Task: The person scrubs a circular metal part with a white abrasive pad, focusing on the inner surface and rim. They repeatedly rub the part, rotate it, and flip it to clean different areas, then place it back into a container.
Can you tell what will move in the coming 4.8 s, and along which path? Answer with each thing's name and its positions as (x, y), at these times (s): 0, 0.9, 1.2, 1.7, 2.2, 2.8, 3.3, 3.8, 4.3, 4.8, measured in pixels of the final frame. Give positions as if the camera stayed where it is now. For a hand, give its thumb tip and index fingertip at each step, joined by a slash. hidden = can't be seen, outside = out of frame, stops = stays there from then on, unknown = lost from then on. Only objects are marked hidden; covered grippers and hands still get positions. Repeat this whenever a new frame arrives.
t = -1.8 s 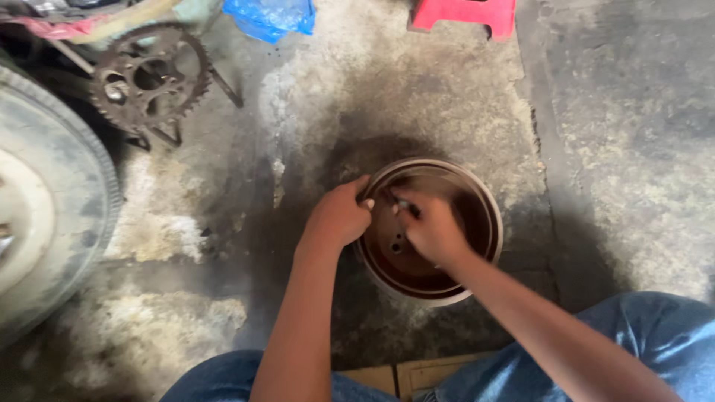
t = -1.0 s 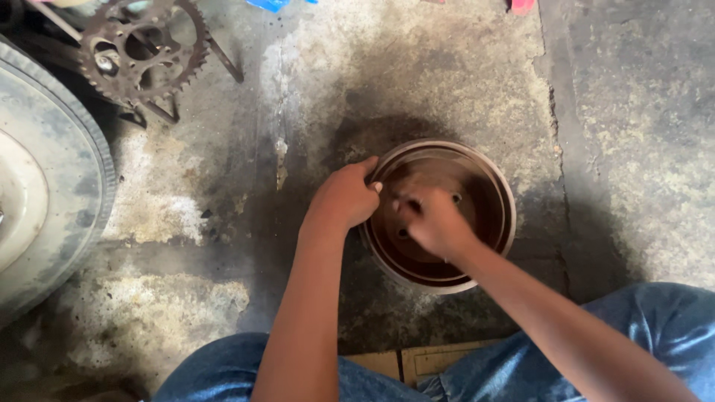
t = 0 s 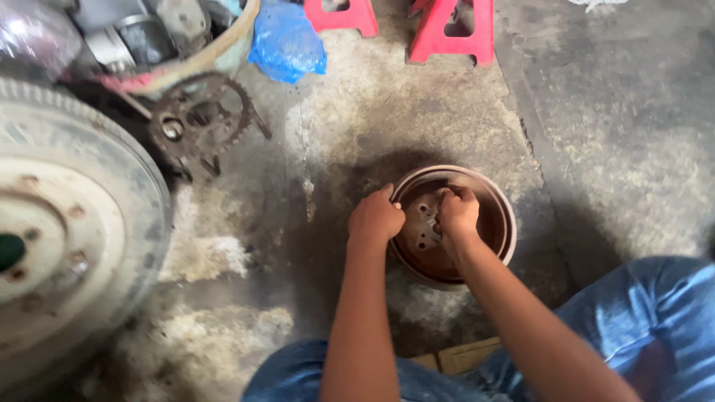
flat grey metal scraper blade: (441, 207) (431, 210) hidden hidden hidden hidden (443, 214) (433, 238) (416, 235) (413, 219)
left hand: (396, 206)/(387, 183) (395, 208)/(385, 186) (391, 207)/(383, 189) (394, 201)/(384, 179) (381, 209)/(376, 188) (389, 204)/(384, 178) (395, 204)/(385, 184) (392, 204)/(382, 184) (390, 202)/(381, 183) (392, 196)/(385, 176)
right hand: (448, 192)/(444, 189) (432, 198)/(431, 190) (407, 216)/(412, 217) (449, 199)/(442, 192) (423, 262)/(443, 272) (419, 251)/(416, 259) (446, 195)/(436, 189) (427, 241)/(418, 243) (411, 235)/(402, 235) (407, 213)/(401, 214)

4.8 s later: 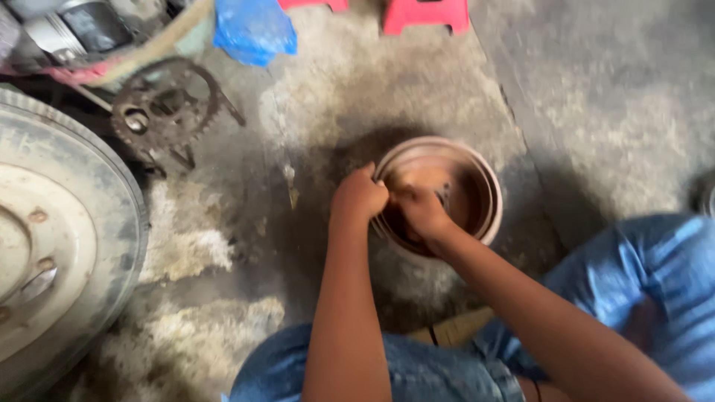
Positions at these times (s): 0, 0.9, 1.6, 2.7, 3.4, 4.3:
flat grey metal scraper blade: (402, 201) (418, 193) (432, 187) (419, 190) (432, 182) (426, 188)
right hand: (396, 195)/(390, 196) (419, 175)/(411, 181) (430, 169)/(420, 170) (417, 172)/(416, 176) (431, 160)/(422, 166) (420, 169)/(412, 179)

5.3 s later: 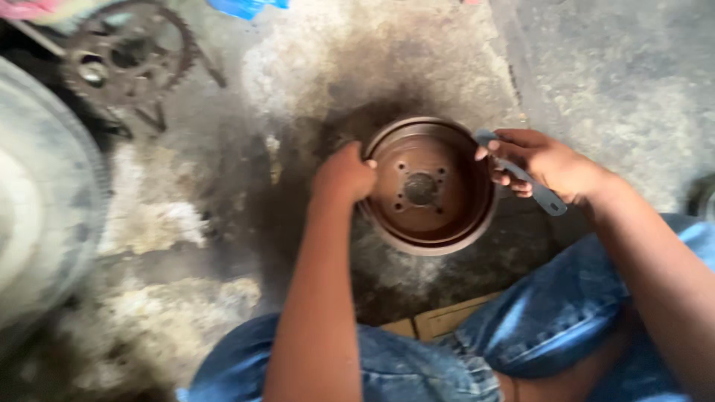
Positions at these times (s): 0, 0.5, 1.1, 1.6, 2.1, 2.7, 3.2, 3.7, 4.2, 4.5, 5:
rusty round metal brake drum: (428, 185) (427, 183) (425, 187) (425, 183) (415, 177) (416, 182) (422, 179) stops
flat grey metal scraper blade: (520, 173) (476, 151) (400, 219) (401, 219) (400, 224) (395, 219) (385, 206) (406, 219) (396, 201) (396, 208) (402, 205)
left hand: (374, 160)/(356, 141) (381, 156)/(355, 149) (374, 155)/(358, 150) (374, 159)/(358, 149) (357, 160)/(348, 144) (358, 158)/(353, 138) (370, 156)/(364, 137) (375, 165)/(364, 162) (373, 163)/(358, 163) (375, 155)/(364, 144) (377, 153)/(368, 144)
right hand: (495, 144)/(480, 157) (472, 157)/(461, 138) (402, 223)/(389, 216) (406, 223)/(397, 221) (399, 229)/(390, 227) (392, 225)/(389, 222) (391, 209)/(375, 198) (406, 228)/(394, 227) (388, 209)/(381, 203) (393, 216)/(387, 214) (393, 217)/(387, 213)

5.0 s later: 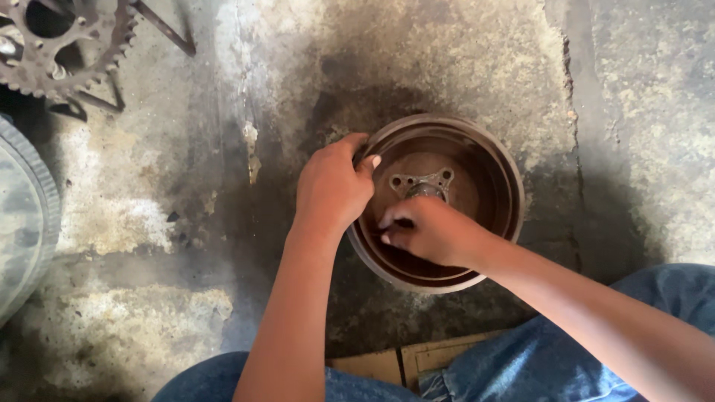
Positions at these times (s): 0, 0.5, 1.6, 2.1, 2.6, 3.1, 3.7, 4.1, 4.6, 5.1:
flat grey metal scraper blade: (400, 226) (409, 230) (390, 223) (401, 220) (424, 250) (400, 238) (389, 229) (414, 248) (395, 234) (418, 250)
right hand: (386, 240)/(381, 232) (397, 247)/(383, 237) (381, 233)/(374, 223) (393, 235)/(384, 225) (426, 263)/(403, 255) (395, 253)/(395, 245) (384, 240)/(373, 225) (410, 260)/(407, 253) (394, 251)/(368, 225) (405, 266)/(395, 254)

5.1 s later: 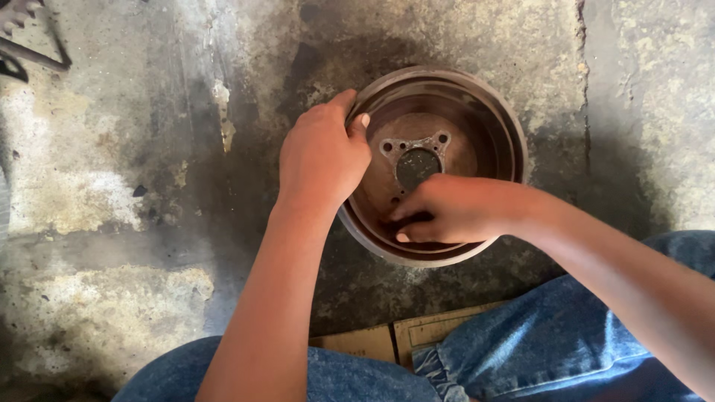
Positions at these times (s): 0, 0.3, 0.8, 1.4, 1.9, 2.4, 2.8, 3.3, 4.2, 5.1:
rusty round metal brake drum: (431, 166) (430, 169) (430, 171) (435, 165) (434, 164) (431, 148) (413, 126) (436, 145) (449, 188) (429, 163)
flat grey metal scraper blade: (413, 220) (456, 201) (460, 185) (422, 224) (510, 136) (511, 113) (498, 130) (430, 191) (458, 151) (470, 103)
left hand: (363, 116)/(346, 92) (362, 115)/(348, 93) (350, 107)/(344, 109) (362, 138)/(331, 158) (361, 125)/(337, 134) (376, 107)/(356, 88) (376, 90)/(352, 57) (469, 62)/(441, 65) (461, 126)/(435, 72) (429, 84)/(416, 36)
right hand: (399, 237)/(388, 225) (412, 180)/(403, 202) (425, 144)/(420, 175) (422, 236)/(417, 236) (508, 153)/(503, 133) (499, 135)/(503, 104) (496, 143)/(504, 120) (431, 197)/(433, 184) (460, 186)/(440, 149) (476, 132)/(455, 101)

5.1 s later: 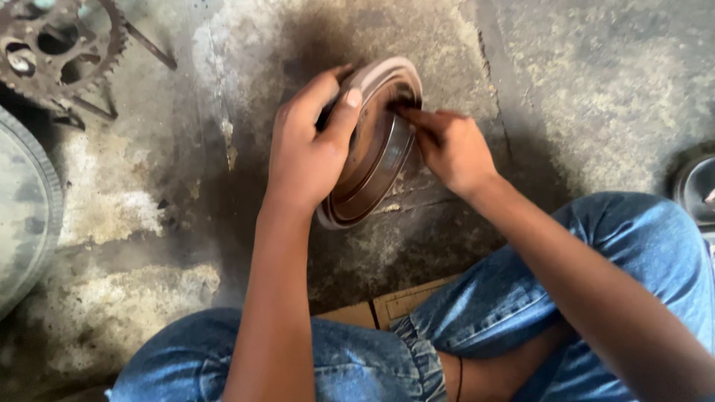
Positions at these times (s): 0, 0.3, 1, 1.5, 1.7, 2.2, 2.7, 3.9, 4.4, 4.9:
rusty round metal brake drum: (366, 143) (366, 137) (367, 131) (358, 133) (365, 132) (370, 135) (369, 134) (371, 128) (382, 130) (382, 132)
flat grey metal scraper blade: (411, 117) (366, 210) (367, 203) (407, 99) (383, 198) (417, 104) (365, 186) (413, 99) (373, 188) (406, 135)
left hand: (354, 92)/(347, 69) (356, 84)/(352, 61) (359, 82)/(351, 56) (338, 81)/(334, 62) (347, 81)/(341, 61) (351, 88)/(345, 68) (356, 89)/(349, 73) (365, 81)/(355, 71) (368, 82)/(361, 65) (373, 84)/(365, 66)
right hand: (419, 138)/(400, 117) (355, 220)/(342, 202) (374, 200)/(366, 189) (419, 128)/(401, 100) (373, 198)/(353, 180) (424, 127)/(404, 100) (367, 191)/(347, 183) (427, 127)/(397, 95) (373, 189)/(360, 175) (425, 155)/(392, 129)

